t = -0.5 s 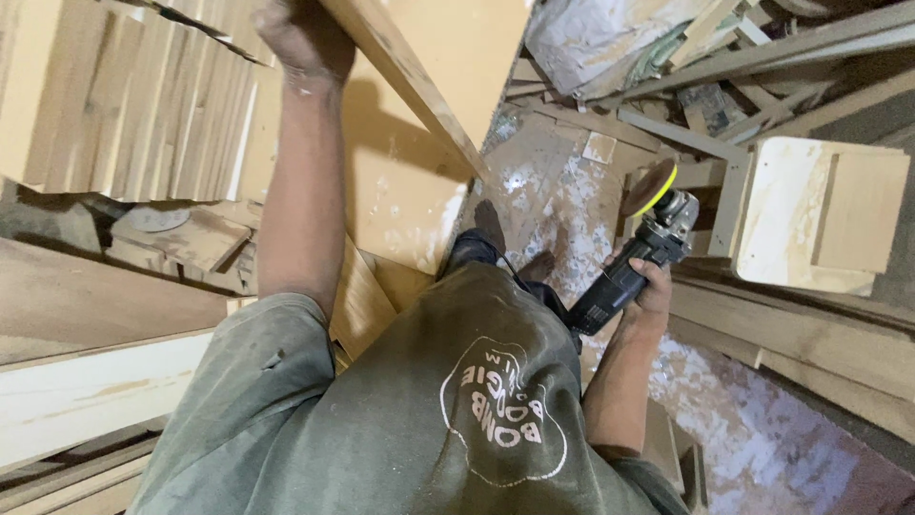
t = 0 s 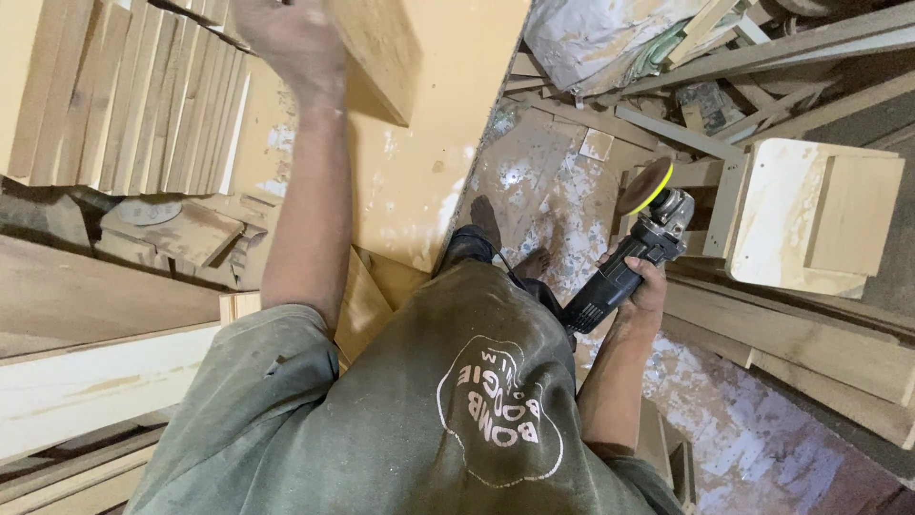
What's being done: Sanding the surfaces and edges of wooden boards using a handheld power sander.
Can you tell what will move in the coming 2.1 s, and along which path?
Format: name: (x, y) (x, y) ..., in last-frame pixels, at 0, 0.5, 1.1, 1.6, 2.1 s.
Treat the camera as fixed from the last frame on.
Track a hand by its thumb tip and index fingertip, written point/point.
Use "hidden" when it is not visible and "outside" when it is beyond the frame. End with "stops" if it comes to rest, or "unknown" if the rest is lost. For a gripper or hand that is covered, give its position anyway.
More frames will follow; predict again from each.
light wooden board: (372, 50) (409, 57) (429, 125) (423, 127) (417, 55)
black power sander with yellow disc: (633, 252) (627, 253) (598, 228) (591, 216) (612, 227)
left hand: outside/(305, 4) (480, 12)/outside (505, 133)/(485, 81) (471, 136)/(474, 86) (437, 46)/(424, 28)
right hand: (629, 263)/(628, 240) (625, 262)/(621, 240) (599, 235)/(585, 226) (589, 220)/(577, 213) (612, 234)/(598, 226)

